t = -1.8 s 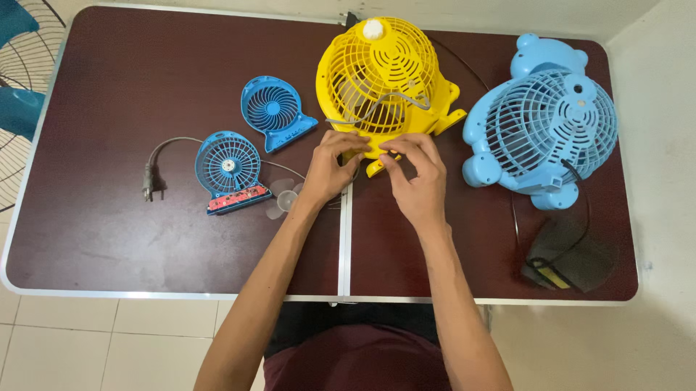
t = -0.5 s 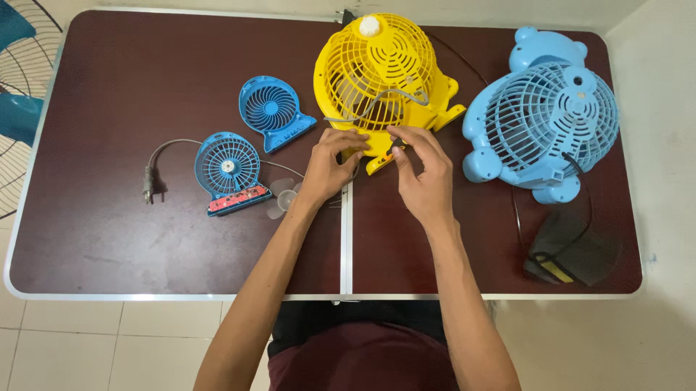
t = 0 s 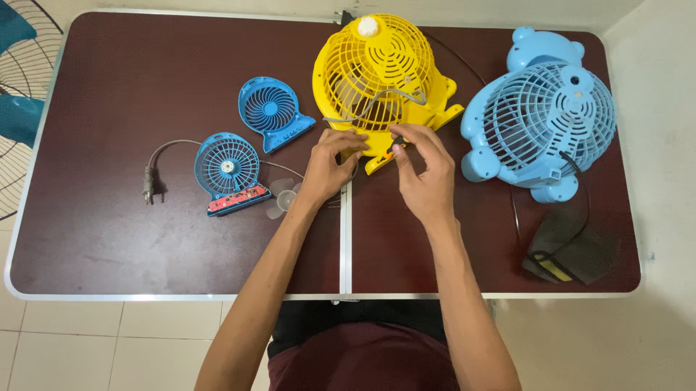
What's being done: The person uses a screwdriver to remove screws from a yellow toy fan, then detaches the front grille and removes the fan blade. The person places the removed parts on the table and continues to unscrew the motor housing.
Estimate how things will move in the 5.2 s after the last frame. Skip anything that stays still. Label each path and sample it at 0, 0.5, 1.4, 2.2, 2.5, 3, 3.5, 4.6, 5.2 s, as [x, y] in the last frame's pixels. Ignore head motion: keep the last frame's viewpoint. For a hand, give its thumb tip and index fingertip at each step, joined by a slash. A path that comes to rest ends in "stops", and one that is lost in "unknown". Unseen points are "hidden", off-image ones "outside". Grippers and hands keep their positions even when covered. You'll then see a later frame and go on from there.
orange and black screwdriver: [397, 143] [389, 145] [388, 153] [389, 148] [394, 146] [395, 144] [387, 153] [389, 153] [393, 155]
right hand: [394, 147]/[394, 128] [384, 151]/[385, 132] [376, 151]/[380, 142] [383, 153]/[386, 131] [392, 150]/[395, 129] [393, 147]/[398, 127] [379, 157]/[382, 145] [379, 159]/[381, 141] [383, 155]/[389, 145]

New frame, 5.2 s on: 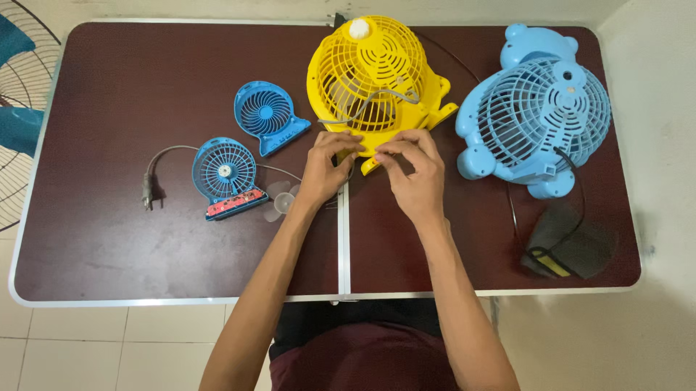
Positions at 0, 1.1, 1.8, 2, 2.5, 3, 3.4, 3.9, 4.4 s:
orange and black screwdriver: [385, 155] [385, 152] [379, 155] [382, 153] [381, 149] [377, 151] [383, 150] [399, 150] [388, 150]
right hand: [375, 155]/[381, 145] [377, 158]/[379, 143] [367, 165]/[375, 143] [372, 161]/[380, 138] [383, 157]/[379, 130] [369, 164]/[372, 138] [382, 153]/[380, 130] [398, 153]/[401, 132] [384, 155]/[386, 134]

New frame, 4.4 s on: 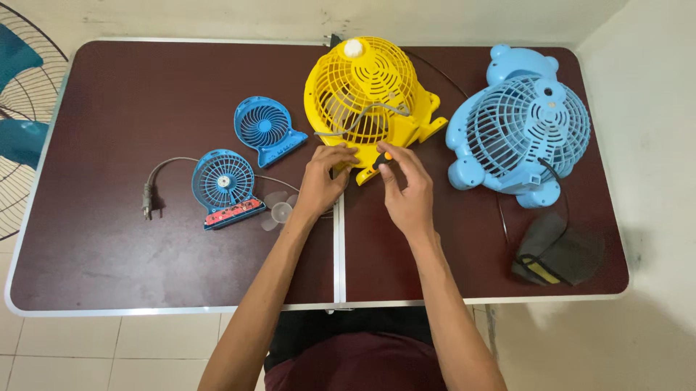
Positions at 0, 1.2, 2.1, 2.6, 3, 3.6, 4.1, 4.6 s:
yellow toy fan: [367, 99] [365, 100] [369, 79] [368, 88] [370, 101] [363, 109] [358, 113] [358, 113]
orange and black screwdriver: [382, 160] [395, 160] [430, 117] [434, 119] [416, 150] [421, 140] [402, 173] [388, 182]
left hand: [349, 170]/[356, 159] [347, 171]/[354, 159] [331, 72]/[317, 52] [329, 115]/[322, 84] [327, 131]/[324, 109] [328, 150]/[330, 129] [319, 193]/[324, 183] [325, 204]/[326, 196]
right hand: [378, 164]/[380, 144] [395, 157]/[397, 144] [409, 111]/[426, 100] [420, 117]/[450, 81] [393, 135]/[422, 111] [407, 130]/[417, 105] [389, 167]/[390, 152] [362, 196]/[364, 190]

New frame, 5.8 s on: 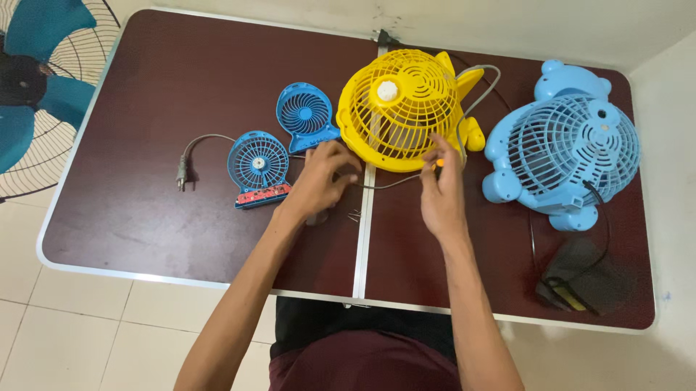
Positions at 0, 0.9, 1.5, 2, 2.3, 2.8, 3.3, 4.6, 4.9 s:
orange and black screwdriver: [437, 164] [396, 138] [389, 138] [395, 135] [393, 136] [394, 133] [398, 129] [458, 198] [462, 198]
left hand: [355, 181]/[358, 172] [374, 152]/[376, 87] [374, 151]/[376, 85] [376, 151]/[377, 83] [375, 150]/[377, 83] [374, 152]/[377, 85] [375, 153]/[376, 85] [415, 216]/[420, 205] [419, 216]/[424, 207]
right hand: [424, 164]/[432, 131] [388, 144]/[396, 119] [390, 132]/[382, 118] [386, 140]/[389, 126] [385, 141]/[386, 125] [397, 135]/[393, 110] [398, 133]/[399, 109] [467, 195]/[471, 180] [472, 194]/[476, 181]

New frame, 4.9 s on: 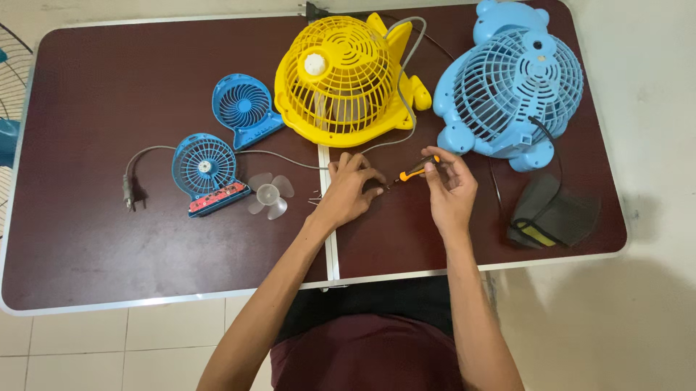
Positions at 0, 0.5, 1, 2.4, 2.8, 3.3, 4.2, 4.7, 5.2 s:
yellow toy fan: [341, 80] [341, 80] [341, 80] [340, 78] [349, 84] [347, 87] [349, 91] [325, 56] [347, 73]
orange and black screwdriver: [416, 169] [426, 167] [441, 153] hidden hidden [415, 112] [397, 126] [375, 131] [367, 147]
left hand: [381, 195]/[384, 185] [378, 192]/[380, 179] [350, 148]/[345, 121] [294, 136]/[292, 113] [309, 147]/[319, 136] [321, 159]/[320, 137] [313, 135]/[305, 116] [286, 105]/[256, 56] [284, 106]/[283, 57]
right hand: [425, 163]/[428, 149] [437, 162]/[441, 147] [452, 142]/[450, 136] [374, 111]/[395, 57] [398, 107]/[403, 58] [396, 106]/[405, 72] [361, 135]/[404, 80] [345, 127]/[391, 84] [346, 137]/[345, 132]

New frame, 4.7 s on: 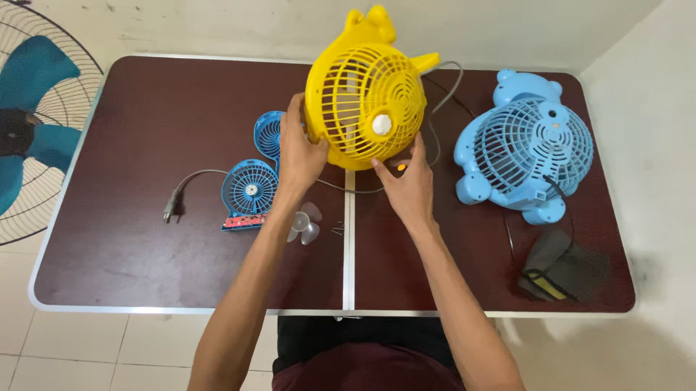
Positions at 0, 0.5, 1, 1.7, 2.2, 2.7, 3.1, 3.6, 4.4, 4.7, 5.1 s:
yellow toy fan: [364, 100] [381, 116] [379, 122] [376, 119] [370, 128] [368, 126] [371, 128] [373, 121] [371, 107] stops
orange and black screwdriver: [400, 168] [391, 182] [396, 196] [466, 190] [437, 192] [452, 186] [477, 181] [469, 178] [523, 226] [503, 225] [497, 219]
left hand: [323, 138]/[304, 95] [323, 139]/[330, 98] [321, 129]/[336, 100] [314, 154]/[335, 114] [319, 138]/[316, 111] [326, 139]/[305, 101] [342, 151]/[302, 116] [345, 137]/[319, 105] [453, 203]/[457, 195] [424, 199]/[440, 185] [430, 193]/[440, 185]
right hand: [373, 162]/[418, 129] [372, 171]/[371, 167] [379, 170]/[373, 169] [447, 178]/[437, 187] [414, 181]/[421, 175] [431, 172]/[426, 174] [457, 170]/[459, 144] [447, 165]/[454, 151] [503, 214]/[505, 204] [490, 216]/[495, 206] [486, 212]/[491, 208]

